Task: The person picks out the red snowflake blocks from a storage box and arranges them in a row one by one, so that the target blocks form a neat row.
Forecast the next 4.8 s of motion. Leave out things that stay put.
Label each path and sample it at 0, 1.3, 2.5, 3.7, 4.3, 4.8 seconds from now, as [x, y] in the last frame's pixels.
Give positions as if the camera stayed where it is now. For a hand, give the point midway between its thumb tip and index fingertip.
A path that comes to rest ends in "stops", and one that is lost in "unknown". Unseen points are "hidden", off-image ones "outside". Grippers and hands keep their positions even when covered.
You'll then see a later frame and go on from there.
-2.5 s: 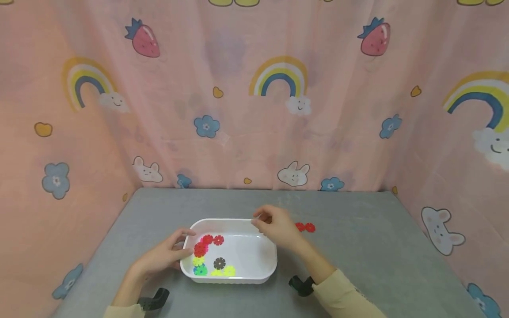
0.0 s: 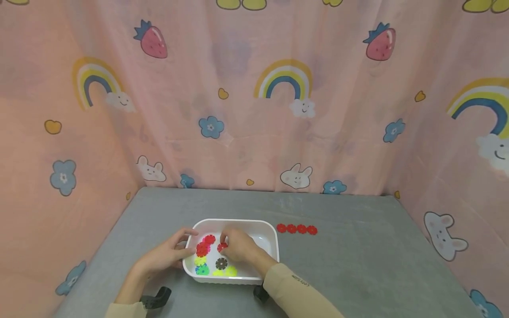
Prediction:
red snowflake block: [222, 248] [225, 250] [289, 238] [324, 229] stops
right hand: [229, 248] [234, 250] [297, 236] [330, 228] [327, 218] [304, 211]

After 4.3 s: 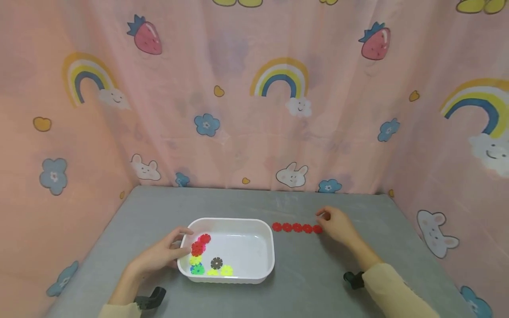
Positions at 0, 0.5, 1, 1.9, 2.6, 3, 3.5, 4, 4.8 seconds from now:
right hand: [322, 216] [299, 210] [263, 215] [218, 236] [206, 247] [206, 250] [209, 254] [209, 252] [208, 245]

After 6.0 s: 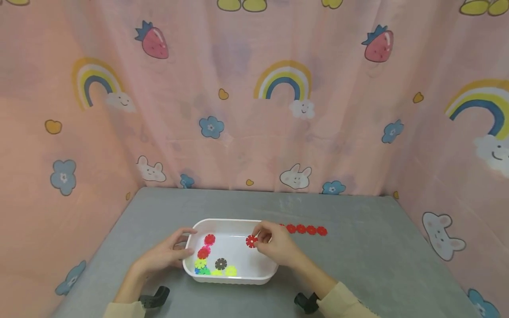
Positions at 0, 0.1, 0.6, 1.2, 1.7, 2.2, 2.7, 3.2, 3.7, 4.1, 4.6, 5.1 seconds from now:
red snowflake block: [252, 241] [259, 240] [297, 239] [320, 233] [334, 228] stops
right hand: [261, 240] [269, 239] [306, 238] [328, 230] [342, 226] [344, 226] [334, 211] [308, 211] [271, 216] [251, 226] [232, 233] [215, 243]

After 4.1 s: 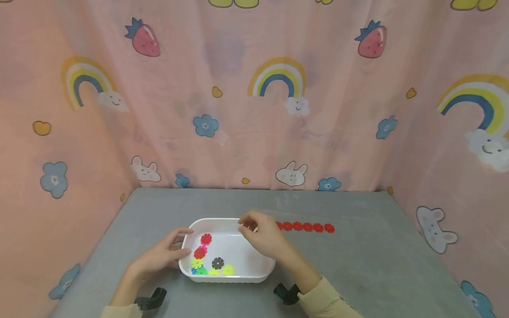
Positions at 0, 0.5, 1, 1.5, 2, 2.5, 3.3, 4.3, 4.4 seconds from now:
red snowflake block: [200, 253] [200, 253] [200, 253] [199, 253] [200, 253] [201, 253] [202, 245] [245, 238] [251, 240]
right hand: [247, 225] [228, 232] [211, 242] [207, 249] [209, 252] [211, 251] [214, 245] [257, 236] [262, 237]

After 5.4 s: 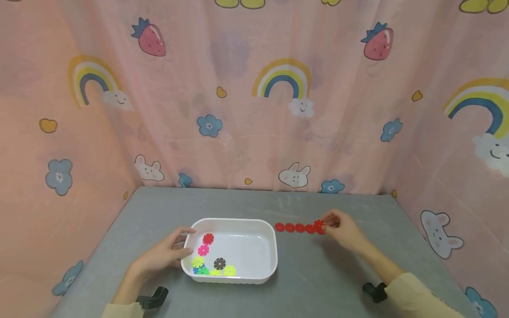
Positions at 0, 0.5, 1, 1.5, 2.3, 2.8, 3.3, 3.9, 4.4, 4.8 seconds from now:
red snowflake block: [320, 226] [341, 224] [343, 229] stops
right hand: [329, 224] [349, 223] [352, 227] [352, 219] [322, 210] [286, 213] [254, 217] [224, 226] [214, 237] [216, 238]

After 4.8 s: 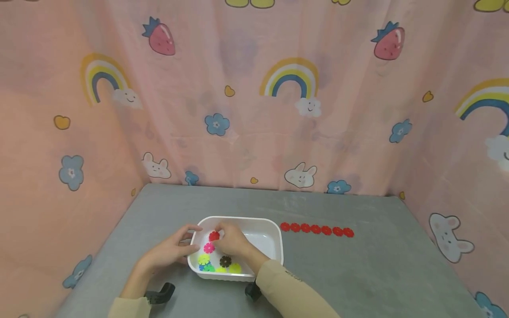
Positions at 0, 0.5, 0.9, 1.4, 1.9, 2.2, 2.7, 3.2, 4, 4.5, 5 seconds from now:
red snowflake block: [214, 237] [215, 242] [216, 248] [225, 246] [242, 243] [261, 241] [295, 240] [327, 232] [360, 230] [359, 233] [360, 234]
right hand: [222, 236] [223, 242] [224, 245] [233, 244] [250, 241] [269, 238] [302, 238] [334, 230] [367, 226] stops

